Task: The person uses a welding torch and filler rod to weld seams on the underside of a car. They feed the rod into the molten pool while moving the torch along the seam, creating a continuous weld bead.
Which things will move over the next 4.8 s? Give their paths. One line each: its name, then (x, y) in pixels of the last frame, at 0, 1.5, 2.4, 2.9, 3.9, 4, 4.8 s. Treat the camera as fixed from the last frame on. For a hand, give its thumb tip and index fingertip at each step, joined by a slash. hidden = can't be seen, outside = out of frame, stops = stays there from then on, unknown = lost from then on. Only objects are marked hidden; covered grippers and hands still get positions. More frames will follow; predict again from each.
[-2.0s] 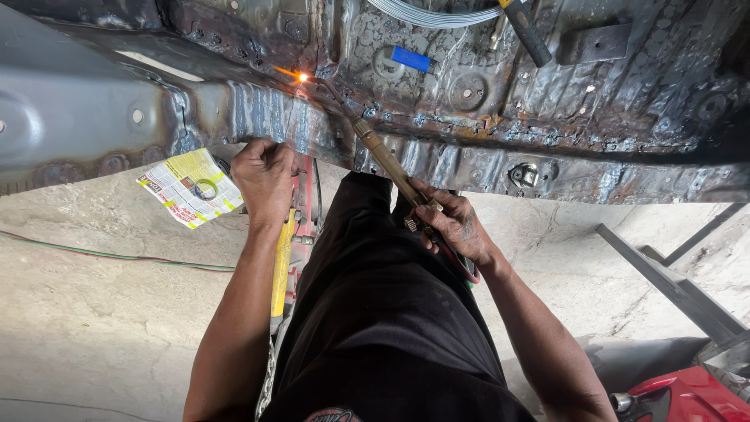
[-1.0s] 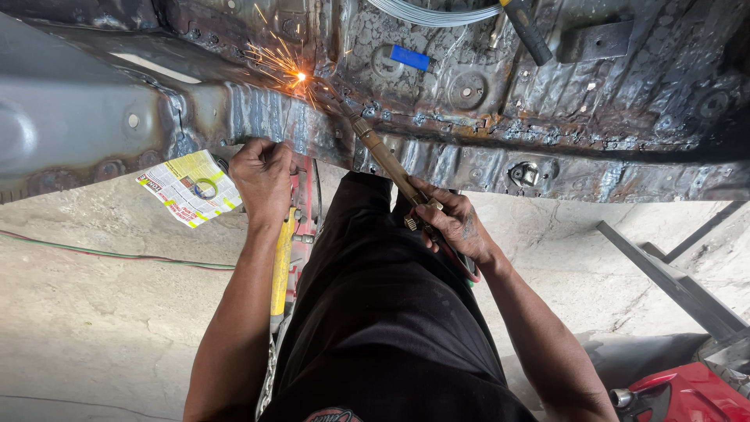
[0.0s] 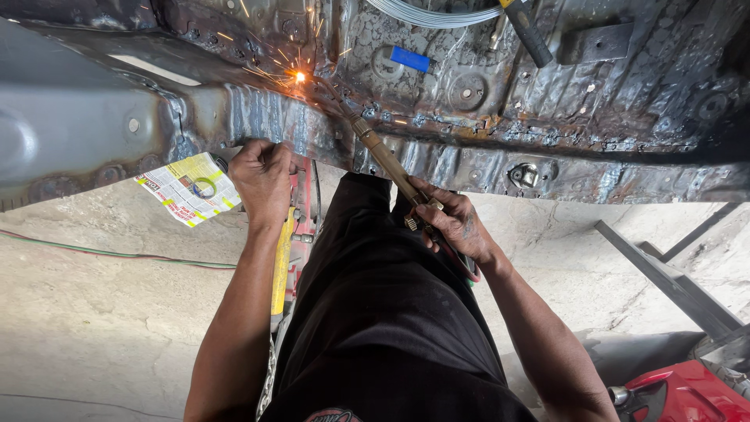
brass gas welding torch: (377, 148) (377, 149) (382, 146) (565, 122) (483, 140) (483, 136) (522, 110)
thin metal filler rod: (286, 122) (286, 123) (283, 127) (344, 193) (365, 198) (377, 195) (404, 179)
left hand: (283, 144)/(287, 154) (285, 143)/(290, 152) (284, 142)/(287, 155) (355, 196)/(356, 194) (372, 216)/(374, 215) (384, 214)/(384, 213) (416, 198)/(414, 198)
right hand: (421, 208)/(413, 181) (422, 208)/(413, 182) (429, 217)/(424, 182) (534, 291)/(580, 213) (524, 300)/(546, 223) (528, 291)/(548, 212) (571, 260)/(589, 181)

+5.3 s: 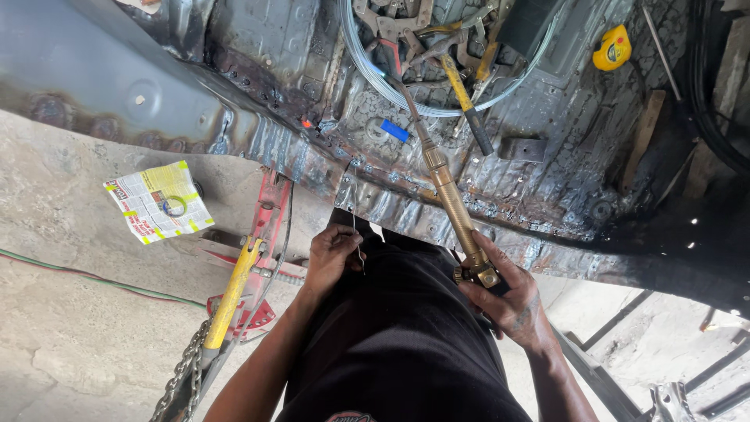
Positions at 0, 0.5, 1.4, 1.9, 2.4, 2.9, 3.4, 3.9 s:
brass gas welding torch: (442, 177) (419, 174) (414, 185) (407, 195) (428, 201) (493, 205) (544, 214) (585, 190)
thin metal filler rod: (354, 220) (350, 220) (336, 222) (327, 225) (344, 198) (362, 170) (378, 163) (378, 163)
left hand: (360, 234)/(361, 233) (354, 236)/(354, 231) (336, 235)/(336, 235) (327, 235)/(327, 232) (336, 251)/(333, 240) (395, 218)/(392, 202) (501, 296)/(491, 294) (502, 266)/(509, 243)
right hand: (464, 288)/(478, 234) (450, 285)/(460, 231) (432, 292)/(446, 238) (421, 299)/(438, 250) (434, 295)/(455, 245) (470, 306)/(504, 265) (518, 323)/(542, 276) (586, 237)/(586, 210)

